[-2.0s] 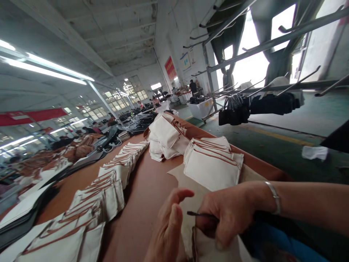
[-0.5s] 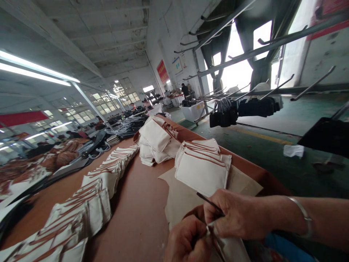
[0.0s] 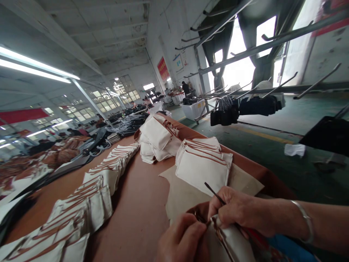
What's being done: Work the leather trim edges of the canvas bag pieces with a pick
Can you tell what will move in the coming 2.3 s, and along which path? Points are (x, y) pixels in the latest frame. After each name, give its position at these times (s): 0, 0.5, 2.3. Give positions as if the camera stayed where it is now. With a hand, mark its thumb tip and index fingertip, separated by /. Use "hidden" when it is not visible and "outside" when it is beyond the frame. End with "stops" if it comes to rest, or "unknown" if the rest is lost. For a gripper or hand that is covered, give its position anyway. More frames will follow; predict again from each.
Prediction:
metal pick with red handle: (216, 196) (217, 204) (217, 217)
left hand: (199, 232)/(205, 232) (197, 226)/(204, 234) (207, 221)/(210, 237)
right hand: (223, 226)/(210, 224) (223, 238)/(224, 242) (229, 245)/(229, 252)

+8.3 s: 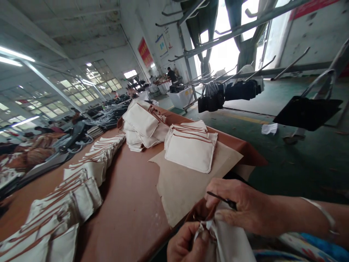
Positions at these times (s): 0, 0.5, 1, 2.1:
metal pick with red handle: (221, 199) (202, 194) (205, 191) hidden
canvas bag piece with leather trim: (224, 240) (218, 233) (214, 232) (213, 240)
right hand: (221, 216)/(214, 214) (207, 226)/(203, 218) (205, 217)/(203, 218) (213, 225)/(210, 232)

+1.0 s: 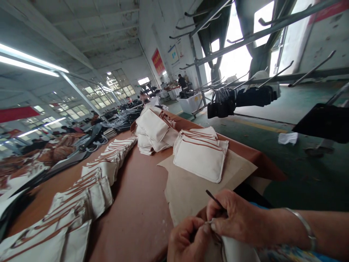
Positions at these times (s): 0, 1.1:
canvas bag piece with leather trim: (226, 246) (226, 255)
right hand: (216, 229)/(214, 229) (225, 239)/(222, 245)

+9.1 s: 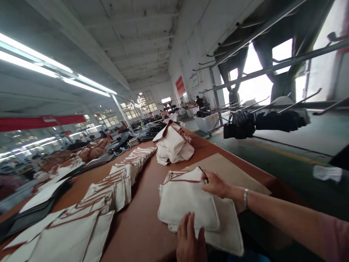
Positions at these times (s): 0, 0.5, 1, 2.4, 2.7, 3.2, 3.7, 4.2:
metal pick with red handle: (204, 175) (201, 189) (196, 192) hidden (198, 241) (198, 241) (198, 237) (201, 251)
canvas bag piece with leather trim: (188, 202) (171, 228) outside outside outside outside outside outside
canvas bag piece with leather trim: (224, 227) (208, 218) (205, 217) (206, 213) stops
stack of canvas bag pieces: (180, 178) (190, 182) stops
right hand: (200, 184)/(200, 181) (198, 196)/(196, 194) (192, 200)/(192, 199) outside outside outside outside outside

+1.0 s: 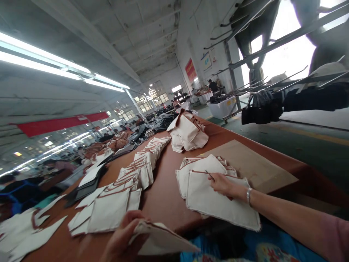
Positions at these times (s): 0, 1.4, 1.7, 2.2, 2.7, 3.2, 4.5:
metal pick with red handle: (210, 176) hidden (212, 216) (213, 216) (213, 213) (215, 223) hidden
canvas bag piece with leather trim: (161, 240) outside outside outside outside outside outside
left hand: (154, 229)/(157, 235) (216, 261)/outside (214, 251)/(209, 261) (212, 240)/(208, 251) (215, 237)/(210, 250) (213, 244)/(217, 258) (220, 253)/outside
right hand: (206, 183)/(207, 182) (221, 259)/(220, 257) (218, 241)/(217, 242) (215, 252)/(212, 238) (216, 239)/(216, 238) (225, 246)/(225, 247) outside

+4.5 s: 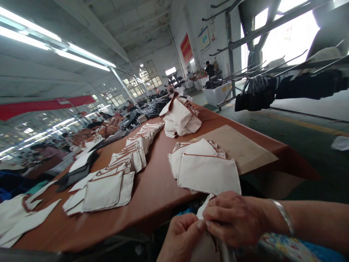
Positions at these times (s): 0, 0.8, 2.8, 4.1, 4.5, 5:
metal pick with red handle: hidden (206, 208) hidden (208, 196) (207, 189) (204, 195)
canvas bag piece with leather trim: (213, 244) (214, 240) (217, 240) (222, 239) (221, 236) (216, 238)
left hand: (203, 221)/(199, 238) (207, 233)/(200, 238) (207, 233)/(204, 238) (197, 225)/(200, 220) (193, 225)/(198, 219) (185, 224)/(192, 221)
right hand: (220, 237)/(207, 237) (215, 228)/(221, 226) (212, 240)/outside (213, 216)/(218, 220) (207, 204)/(211, 218) (212, 214)/(209, 213)

